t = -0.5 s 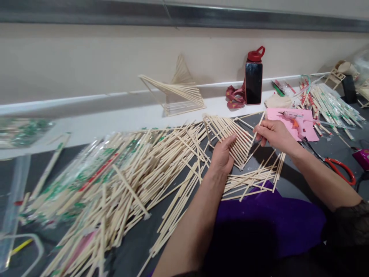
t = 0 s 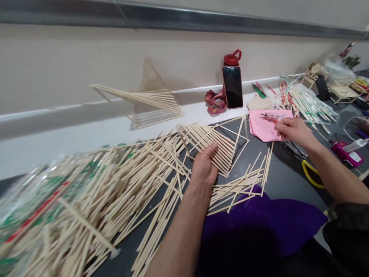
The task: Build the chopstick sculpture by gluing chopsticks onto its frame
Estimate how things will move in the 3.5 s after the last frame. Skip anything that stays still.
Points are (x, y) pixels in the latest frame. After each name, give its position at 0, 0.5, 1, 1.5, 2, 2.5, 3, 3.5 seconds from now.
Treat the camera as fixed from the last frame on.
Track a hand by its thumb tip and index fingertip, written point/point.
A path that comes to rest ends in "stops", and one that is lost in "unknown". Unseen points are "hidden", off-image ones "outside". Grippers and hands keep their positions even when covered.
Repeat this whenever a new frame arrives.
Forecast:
partly built chopstick sculpture: (214, 145) (213, 151) (209, 152) (213, 147) (211, 134) (203, 129) (195, 128) (193, 127)
pink hot glue gun: (277, 119) (287, 122) (289, 126) (281, 124) (281, 110) (257, 133) (250, 139) (249, 138)
right hand: (201, 130)/(202, 135) (203, 128)/(210, 129) (208, 125)/(204, 126) (206, 129)/(204, 131) (219, 131)/(217, 131) (197, 165)/(194, 161) (194, 171)/(190, 160) (195, 171)/(192, 161)

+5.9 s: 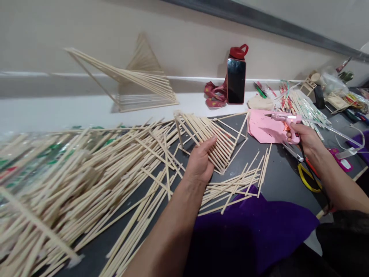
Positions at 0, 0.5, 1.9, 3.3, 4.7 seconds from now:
partly built chopstick sculpture: (212, 139) (214, 141) (202, 131) (204, 134) (207, 138)
pink hot glue gun: (288, 121) hidden (249, 125) stops

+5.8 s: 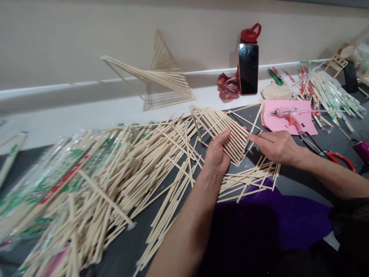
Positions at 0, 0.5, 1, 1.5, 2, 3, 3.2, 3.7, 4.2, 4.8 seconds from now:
partly built chopstick sculpture: (225, 132) (225, 133) (226, 134) (226, 136) (227, 140) (236, 140) (237, 135) (246, 113) (241, 111) (240, 110)
left hand: (159, 132)/(164, 129) (159, 132)/(164, 129) (159, 132)/(164, 130) (158, 133)/(163, 130) (160, 133)/(162, 133) (149, 135)/(144, 135) (145, 131)/(142, 130) (147, 114)/(150, 109) (145, 115)/(150, 111) (152, 118)/(152, 114)
right hand: (185, 144)/(174, 140) (186, 146)/(174, 141) (188, 147)/(174, 142) (189, 147)/(186, 146) (180, 145)/(177, 150) (190, 131)/(183, 124) (189, 129)/(183, 131) (183, 144)/(180, 149) (179, 146)/(176, 149) (181, 151)/(177, 155)

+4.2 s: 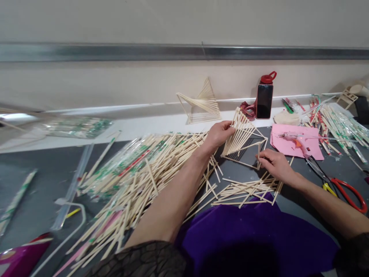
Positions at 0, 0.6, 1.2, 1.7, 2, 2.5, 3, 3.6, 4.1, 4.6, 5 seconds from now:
partly built chopstick sculpture: (242, 137) (237, 135) (236, 135) (233, 134) (232, 133) (228, 134) stops
left hand: (162, 133)/(166, 130) (167, 136)/(167, 133) (167, 136)/(167, 134) (166, 136)/(167, 135) (166, 136)/(168, 134) (152, 134)/(151, 130) (156, 155)/(158, 147) (160, 186)/(165, 178) (163, 199)/(169, 194) (171, 206)/(173, 204) (171, 205)/(172, 204)
right hand: (185, 160)/(183, 163) (186, 164)/(183, 167) (186, 133)/(184, 130) (195, 131)/(195, 133) (224, 113)/(223, 118) (205, 150)/(216, 160) (197, 168)/(200, 171) (205, 161)/(213, 172) (197, 171)/(193, 171) (195, 179)/(197, 180) (186, 189)/(189, 189)

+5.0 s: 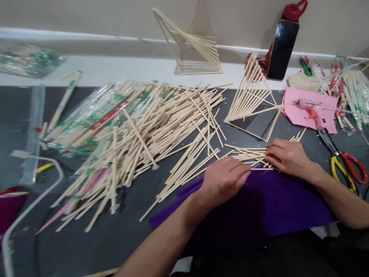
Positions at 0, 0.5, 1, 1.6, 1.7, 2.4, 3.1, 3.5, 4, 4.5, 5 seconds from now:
left hand: (175, 173)/(176, 172) (175, 172)/(176, 171) (165, 164)/(169, 162) (131, 151)/(131, 144) (131, 156)/(133, 149) (104, 125)/(101, 120) (114, 126)/(129, 119) (112, 123)/(112, 123) (102, 120)/(104, 107) (108, 114)/(107, 116) (122, 130)/(121, 132)
right hand: (191, 158)/(193, 159) (201, 152)/(204, 157) (199, 160)/(203, 165) (197, 162)/(200, 167) stops

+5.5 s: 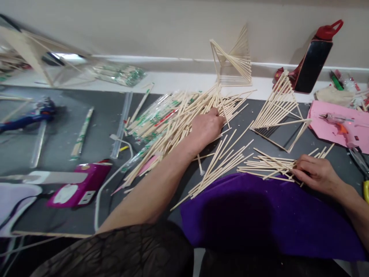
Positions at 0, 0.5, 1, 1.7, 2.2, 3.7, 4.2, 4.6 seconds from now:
single wooden chopstick: (245, 93) (245, 93) (245, 93) (245, 93) (245, 93) (248, 90) (222, 80) (223, 113)
left hand: (150, 125)/(149, 128) (155, 136)/(156, 137) (164, 118)/(165, 118) (158, 121)/(156, 123) unknown

